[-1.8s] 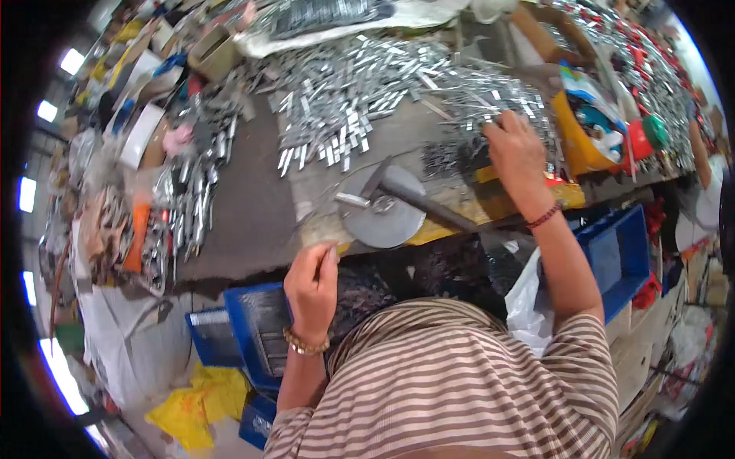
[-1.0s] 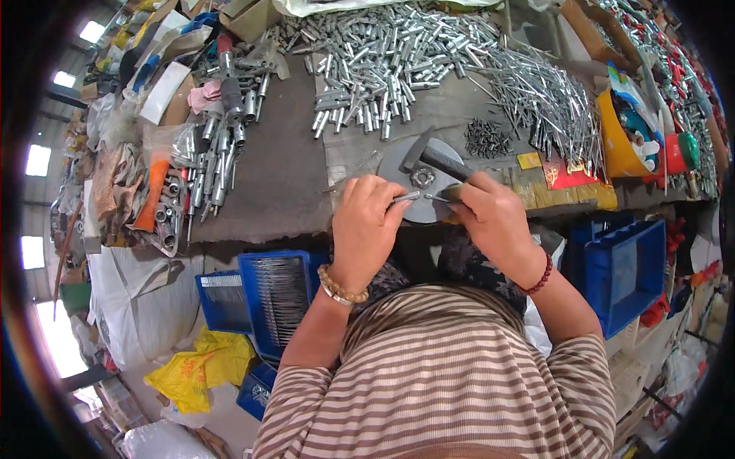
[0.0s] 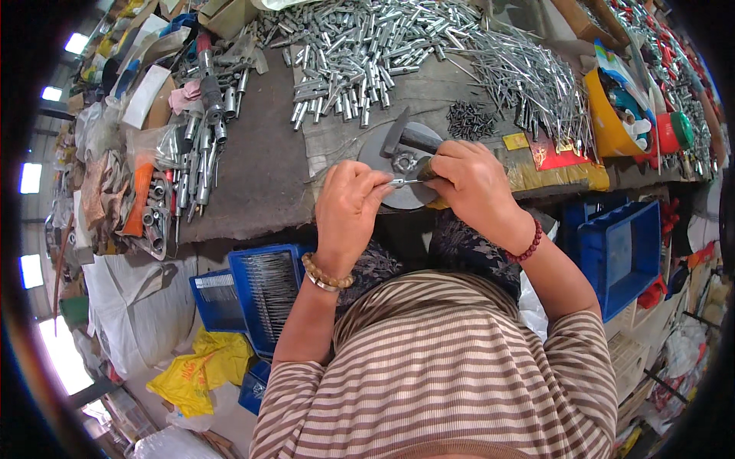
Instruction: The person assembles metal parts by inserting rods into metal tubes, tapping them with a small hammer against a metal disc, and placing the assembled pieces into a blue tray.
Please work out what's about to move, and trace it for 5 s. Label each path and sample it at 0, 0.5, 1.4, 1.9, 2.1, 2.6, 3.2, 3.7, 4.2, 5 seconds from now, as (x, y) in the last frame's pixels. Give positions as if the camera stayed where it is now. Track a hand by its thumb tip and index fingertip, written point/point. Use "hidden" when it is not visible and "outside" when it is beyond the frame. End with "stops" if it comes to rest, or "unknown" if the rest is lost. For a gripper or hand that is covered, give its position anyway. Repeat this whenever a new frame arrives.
small hammer: (420, 141) (420, 141) (420, 141) (420, 141) (420, 141) (420, 141) (420, 141) (437, 149) (437, 180) (431, 150)
thin metal rod: (413, 181) (428, 181) (433, 180) hidden hidden hidden hidden (433, 181) (417, 179) (432, 185)
right hand: (437, 182)/(437, 176) (470, 161)/(481, 156) (463, 157)/(475, 153) (418, 186)/(417, 179) (417, 185)/(413, 179) (408, 188)/(407, 185) (416, 182)/(412, 174) (461, 167)/(460, 150) (465, 201)/(461, 192) (449, 179)/(449, 162)

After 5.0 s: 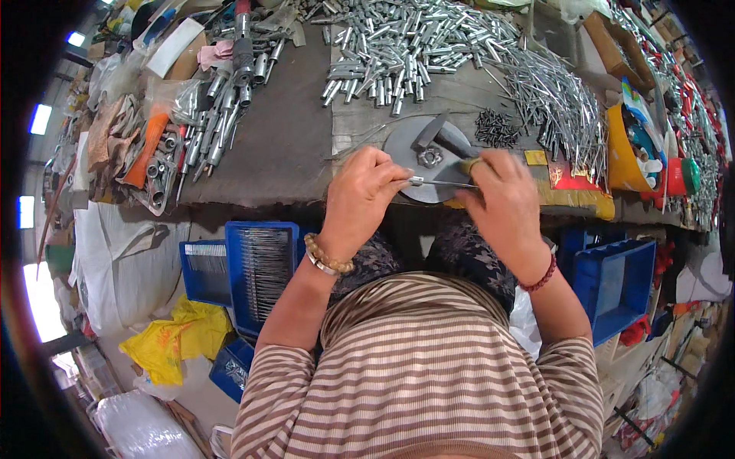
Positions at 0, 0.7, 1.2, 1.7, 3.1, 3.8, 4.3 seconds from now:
short metal tube: (415, 180) (406, 191) (382, 189) (268, 245) hidden hidden hidden
thin metal rod: (450, 184) (422, 224) (400, 224) (291, 258) hidden hidden hidden
slender metal pick: (361, 140) (361, 140) (361, 140) (361, 140) (361, 140) (367, 132) (415, 166)
left hand: (401, 182)/(404, 173) (400, 201)/(385, 169) (387, 208)/(366, 178) (271, 248)/(262, 248) (389, 254)/(400, 242) (352, 145)/(348, 141) (397, 167)/(393, 166)
right hand: (469, 181)/(474, 164) (428, 244)/(443, 240) (404, 245)/(419, 239) (408, 249)/(401, 246) (397, 294)/(383, 271) (438, 240)/(459, 239) (527, 133)/(532, 125)

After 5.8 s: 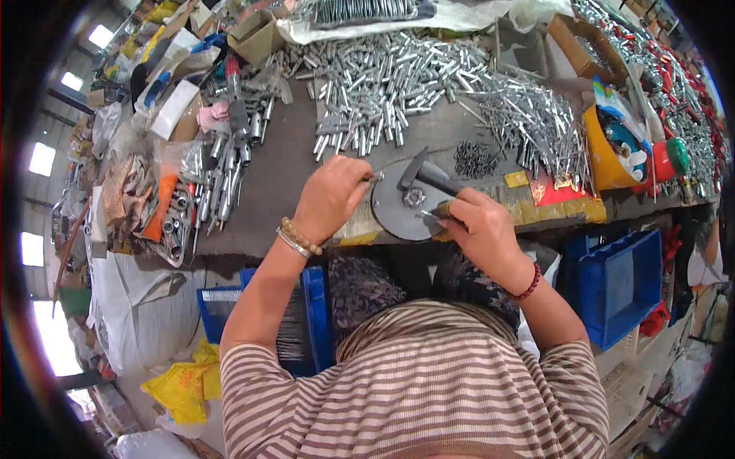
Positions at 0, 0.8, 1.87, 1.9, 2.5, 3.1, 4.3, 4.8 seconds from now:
short metal tube: (374, 177) (400, 217) (403, 223) (403, 223) (398, 225) hidden hidden hidden
left hand: (365, 186)/(366, 174) (392, 225)/(393, 213) (395, 228)/(395, 219) (395, 227)/(395, 219) (390, 229)/(391, 223) (377, 228)/(384, 223) (371, 220)/(375, 210) (374, 217)/(376, 207)
right hand: (445, 225)/(455, 219) (437, 225)/(439, 220) (481, 185)/(486, 178) (479, 186)/(483, 178) (442, 199)/(439, 190) (403, 225)/(402, 211) (382, 227)/(385, 214) (379, 226)/(374, 204)

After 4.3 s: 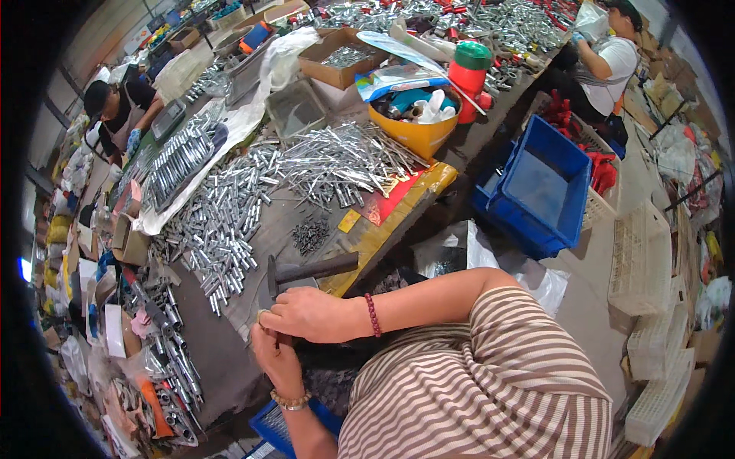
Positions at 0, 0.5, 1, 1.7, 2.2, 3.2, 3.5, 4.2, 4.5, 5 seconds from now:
small hammer: (310, 270) (310, 270) (310, 270) (313, 297) (298, 271) (307, 268) stops
short metal tube: hidden hidden (292, 323) (299, 314) (302, 315) (282, 345) (289, 416) hidden hidden hidden
thin metal rod: hidden hidden hidden (315, 308) (318, 297) (315, 359) (311, 408) hidden hidden hidden
handful of metal tubes: hidden hidden hidden hidden hidden hidden hidden hidden (215, 281) (235, 264)
left hand: (282, 329)/(278, 320) (281, 325)/(277, 318) (288, 328)/(285, 326) (296, 320)/(292, 317) (299, 321)/(294, 315) (299, 353)/(277, 344) (293, 412)/(287, 416) (276, 428)/(273, 430) (205, 394)/(200, 391) (248, 245)/(226, 232)
right hand: (286, 330)/(278, 321) (285, 330)/(269, 319) (313, 287)/(305, 281) (344, 300)/(332, 298) (331, 286)/(324, 282) (342, 334)/(339, 326) (343, 334)/(337, 332) (345, 347)/(347, 344) (316, 343)/(323, 335) (325, 345)/(332, 340)

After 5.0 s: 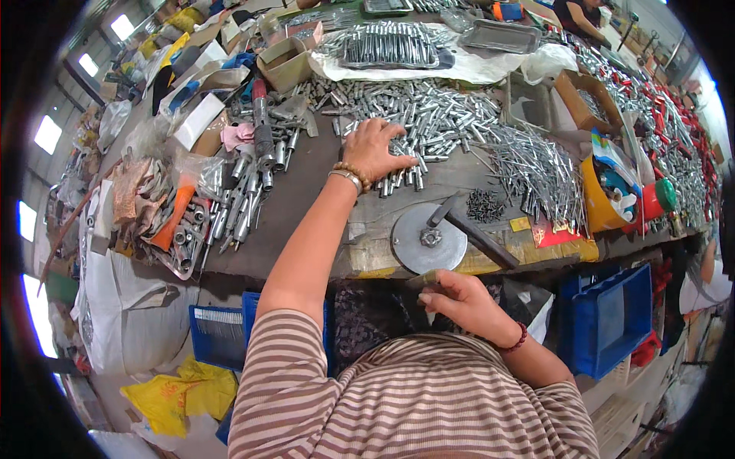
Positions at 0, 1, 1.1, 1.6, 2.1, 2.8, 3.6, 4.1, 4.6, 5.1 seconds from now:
short metal tube: hidden (325, 156) (325, 156) (325, 156) (415, 249) (415, 251) (416, 257) stops
handful of metal tubes: (390, 166) (355, 216) (346, 211) stops
left hand: (413, 162)/(399, 134) (365, 225)/(358, 208) (362, 213)/(356, 198) (326, 158)/(318, 154) (409, 253)/(405, 244) (413, 257)/(410, 247) (405, 263)/(406, 253) stops
right hand: (422, 299)/(429, 299) (423, 303)/(432, 305) (425, 303)/(430, 304) (430, 304)/(435, 306) (487, 159)/(488, 150) (495, 156)/(495, 141) (455, 262)/(458, 256) (448, 261)/(452, 256) (449, 265)/(451, 260) (494, 225)/(505, 222)

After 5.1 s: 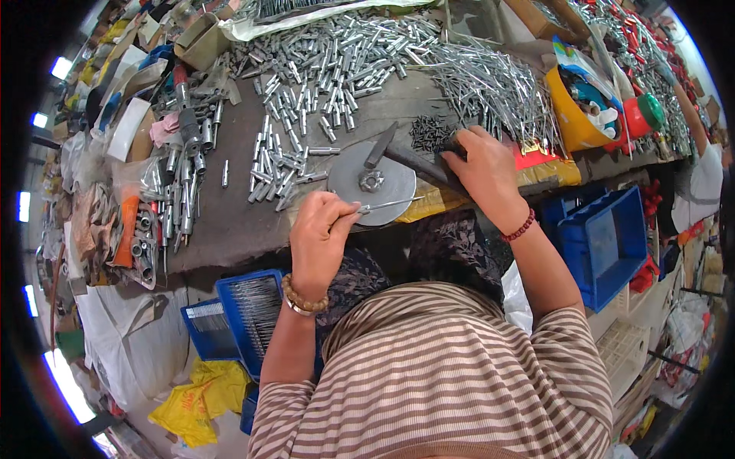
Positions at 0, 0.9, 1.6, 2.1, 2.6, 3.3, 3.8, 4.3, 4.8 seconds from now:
small hammer: (416, 164) hidden (400, 166) (425, 145) (416, 195) (403, 195) (414, 175) stops
short metal tube: (362, 209) hidden hidden (369, 204) (368, 205) (366, 207) (360, 212) (352, 216) (268, 267)
thin metal rod: (395, 203) hidden (393, 191) (407, 192) (401, 196) (393, 202) (389, 215) (379, 243) (312, 279)
left hand: (354, 215)/(354, 206) (348, 211)/(348, 206) (374, 198)/(368, 196) (376, 201)/(369, 197) (376, 205)/(371, 202) (360, 212)/(358, 205) (353, 214)/(353, 198) (353, 229)/(331, 201) (288, 268)/(271, 259)
right hand: (451, 154)/(463, 149) (381, 196)/(374, 195) (429, 177)/(425, 160) (452, 161)/(452, 139) (450, 208)/(441, 188) (432, 217)/(420, 207) (412, 223)/(417, 212) (386, 262)/(401, 261) (389, 263)/(379, 250)

